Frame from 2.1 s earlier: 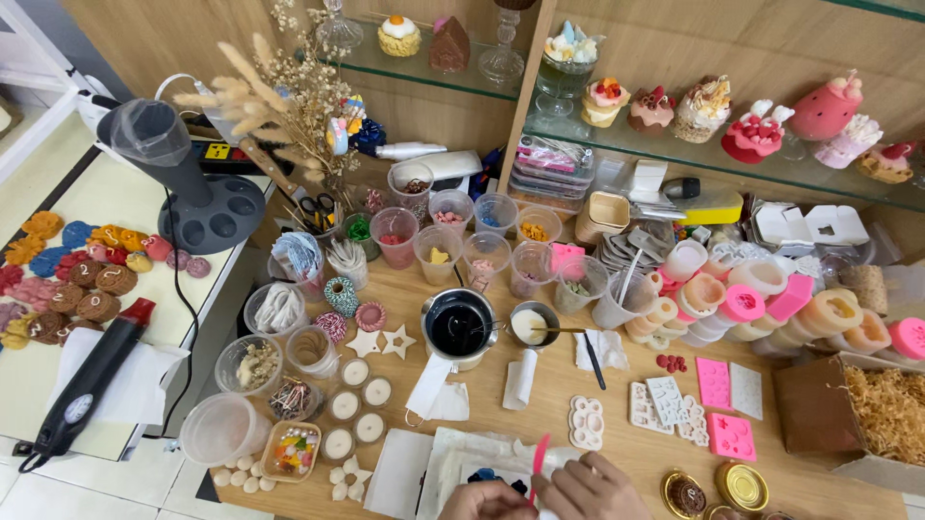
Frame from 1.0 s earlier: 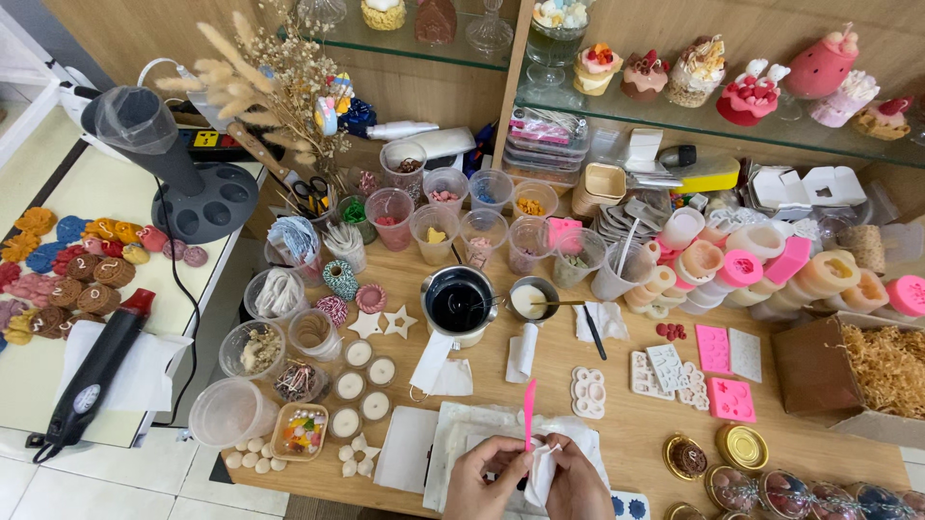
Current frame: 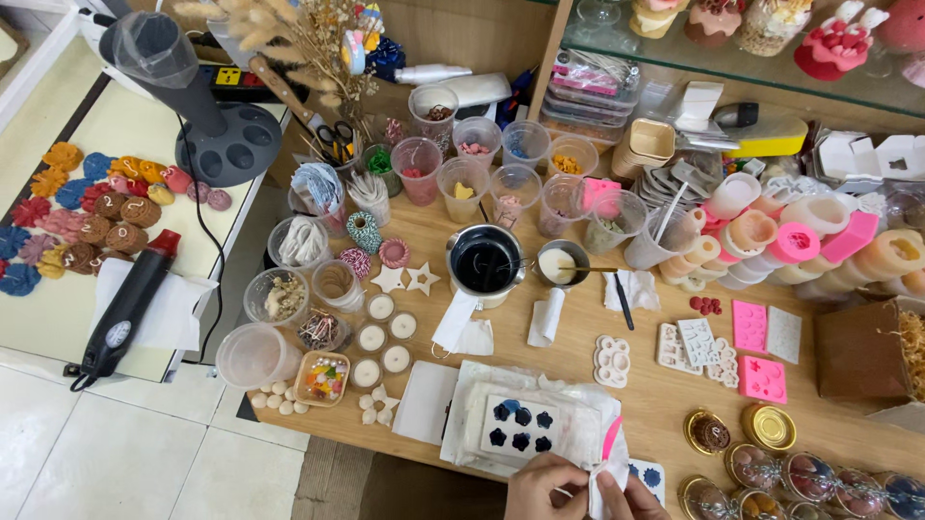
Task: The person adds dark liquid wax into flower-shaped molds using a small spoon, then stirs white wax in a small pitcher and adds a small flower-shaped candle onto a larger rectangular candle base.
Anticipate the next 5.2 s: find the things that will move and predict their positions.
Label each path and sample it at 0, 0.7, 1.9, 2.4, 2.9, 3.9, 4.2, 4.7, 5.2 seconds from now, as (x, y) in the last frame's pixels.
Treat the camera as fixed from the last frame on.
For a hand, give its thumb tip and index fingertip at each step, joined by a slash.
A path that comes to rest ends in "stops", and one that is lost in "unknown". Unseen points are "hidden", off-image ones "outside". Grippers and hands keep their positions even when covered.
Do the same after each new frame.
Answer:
pink plastic spatula: (610, 438) (628, 406) (571, 453) stops
white tissue: (604, 488) (670, 427) (603, 480) (600, 479) (601, 480) (597, 478) (600, 478) stops
left hand: (589, 487)/(585, 476) (468, 475)/(451, 419) (492, 464)/(495, 392) stops
right hand: (603, 477)/(601, 465) (660, 434)/(661, 420) (600, 484)/(605, 473) stops

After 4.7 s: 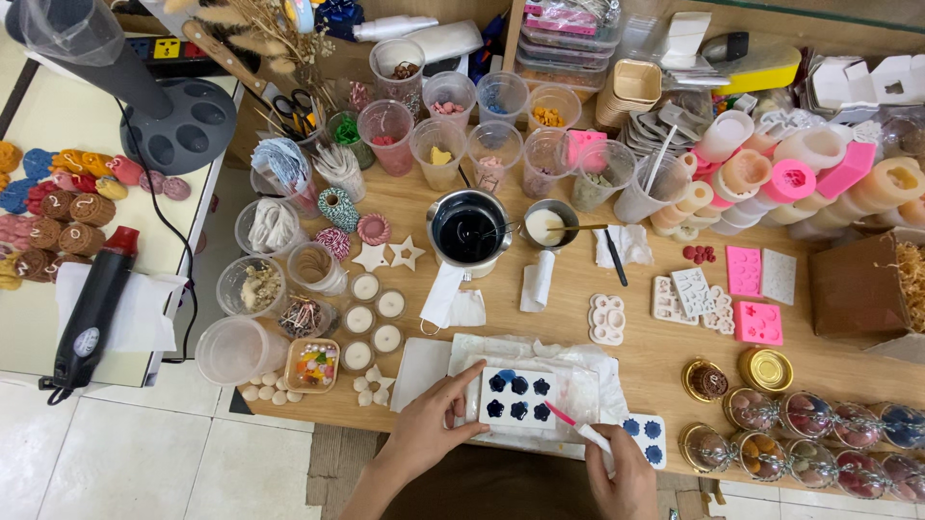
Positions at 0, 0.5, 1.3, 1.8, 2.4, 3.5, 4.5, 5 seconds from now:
pink plastic spatula: (562, 416) (568, 415) (547, 392) (539, 412) stops
white tissue: (596, 438) (601, 438) (582, 408) (572, 435) stops
right hand: (591, 440)/(595, 429) (596, 440)/(602, 430) (578, 415)/(581, 403) (568, 439)/(572, 428) stops

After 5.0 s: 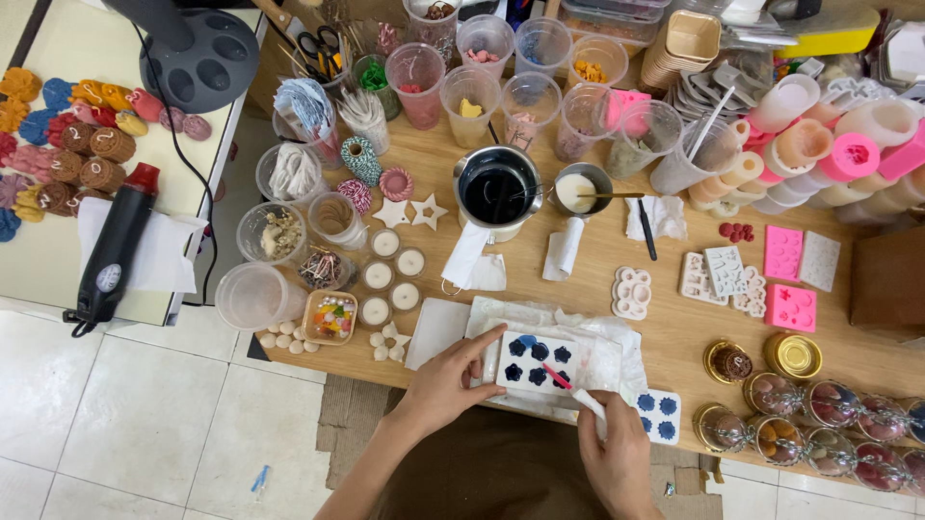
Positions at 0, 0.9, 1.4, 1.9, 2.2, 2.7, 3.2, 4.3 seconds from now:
pink plastic spatula: (558, 378) (565, 377) (553, 229) (533, 197) (540, 201) (538, 190) (524, 204) (535, 207)
white tissue: (591, 404) (602, 403) (588, 243) (560, 183) (565, 184) (568, 185) (550, 200) (563, 196)
right hand: (585, 408)/(593, 398) (595, 404)/(595, 402) (581, 246)/(575, 252) (552, 191)/(566, 193) (559, 192)/(572, 195) (564, 199)/(571, 188) (564, 220)/(541, 197) (559, 203)/(566, 195)

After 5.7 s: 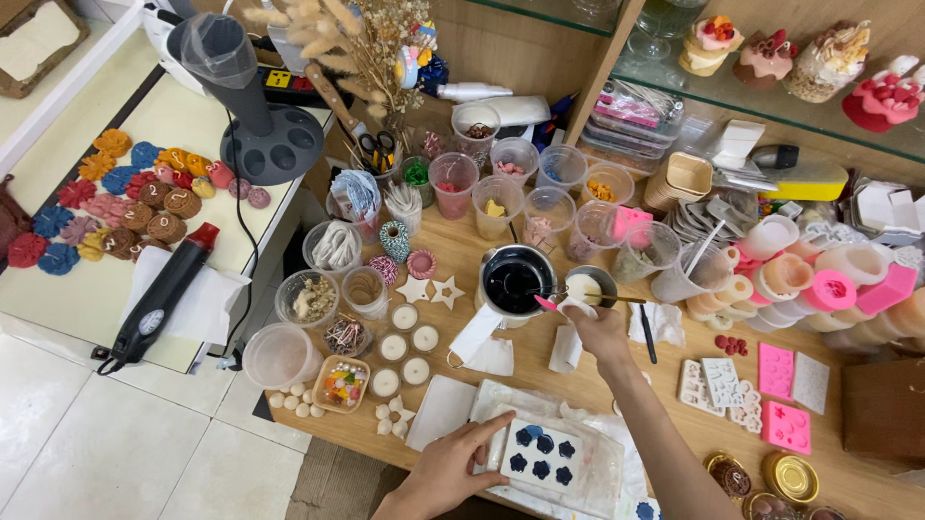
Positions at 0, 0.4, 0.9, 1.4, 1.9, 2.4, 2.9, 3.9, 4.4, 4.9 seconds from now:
pink plastic spatula: (548, 303) (552, 310) (557, 315) (564, 310) (592, 450) (570, 479) (570, 479) (564, 480) (561, 496) (588, 366)
white tissue: (578, 306) (580, 312) (588, 317) (587, 310) (636, 481) (603, 516) (604, 517) (596, 517) outside (629, 390)
right hand: (568, 307)/(570, 319) (570, 314)/(575, 323) (578, 317)/(586, 328) (580, 313)/(593, 316) (620, 470)/(628, 464) (588, 510)/(598, 505) (588, 507)/(595, 504) (580, 509)/(588, 505) (582, 519)/outside (609, 389)/(606, 393)

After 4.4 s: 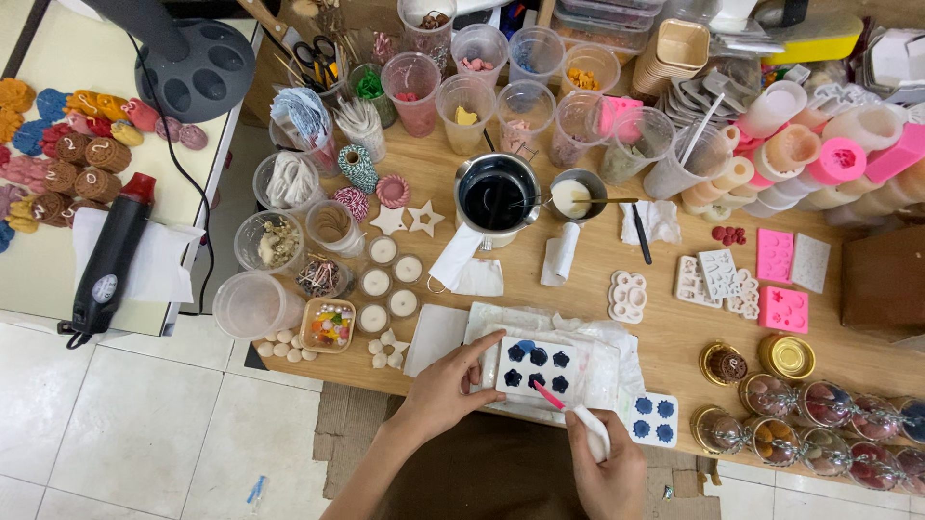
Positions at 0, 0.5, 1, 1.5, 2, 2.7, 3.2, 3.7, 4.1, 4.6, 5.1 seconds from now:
pink plastic spatula: (551, 397) (569, 268) (512, 220) (530, 195) (519, 133) (534, 206) (537, 206) (566, 198) (589, 368) (566, 403) (559, 407)
white tissue: (593, 429) (613, 288) (540, 230) (569, 199) (559, 135) (564, 202) (566, 202) (587, 206) (639, 391) (602, 432) (602, 426)
white six-flower silicone mold: (536, 368) (536, 367) (535, 366) (535, 364) (533, 349) (533, 361) (533, 363) (530, 365) (535, 368) stops
left hand: (501, 402)/(502, 332) (499, 401)/(500, 330) (497, 397)/(498, 331) (491, 386)/(496, 330) (470, 364)/(493, 326) (494, 378)/(497, 329) (492, 391)/(495, 329) (494, 400)/(496, 329) (498, 399)/(499, 330) stops
right hand: (572, 416)/(579, 418) (592, 290)/(590, 294) (543, 242)/(524, 221) (550, 201)/(553, 203) (541, 144)/(547, 150) (552, 203)/(563, 203) (554, 201)/(568, 197) (576, 208)/(592, 207) (615, 378)/(625, 382) (583, 421)/(595, 422) (583, 418)/(592, 420)

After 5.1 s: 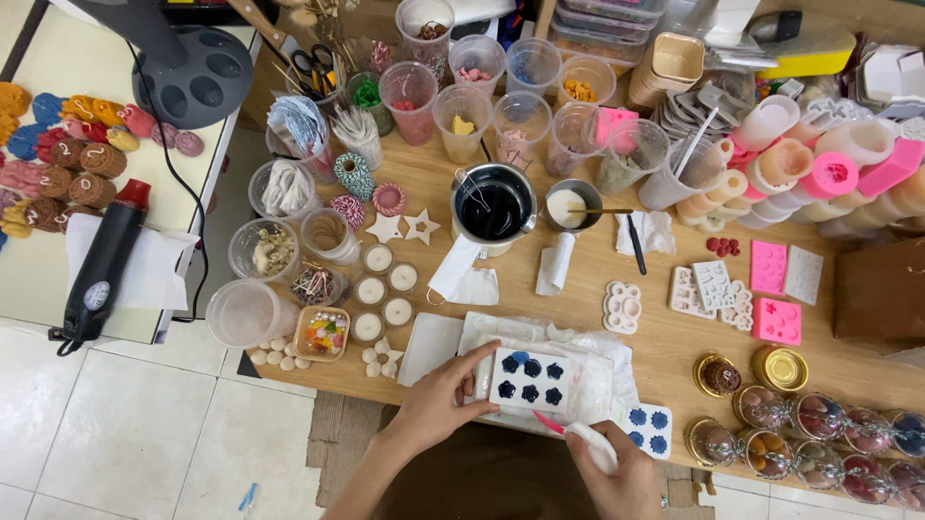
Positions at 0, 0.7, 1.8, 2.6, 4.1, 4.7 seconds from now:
pink plastic spatula: (549, 423) (523, 208) (547, 363) (543, 357) (532, 373) (539, 207)
white tissue: (593, 443) (544, 208) (591, 365) (584, 355) (573, 366) (580, 210)
right hand: (574, 435)/(583, 436) (557, 218)/(545, 201) (570, 366)/(572, 364) (564, 357)/(571, 352) (551, 372)/(556, 372) (561, 217)/(566, 215)

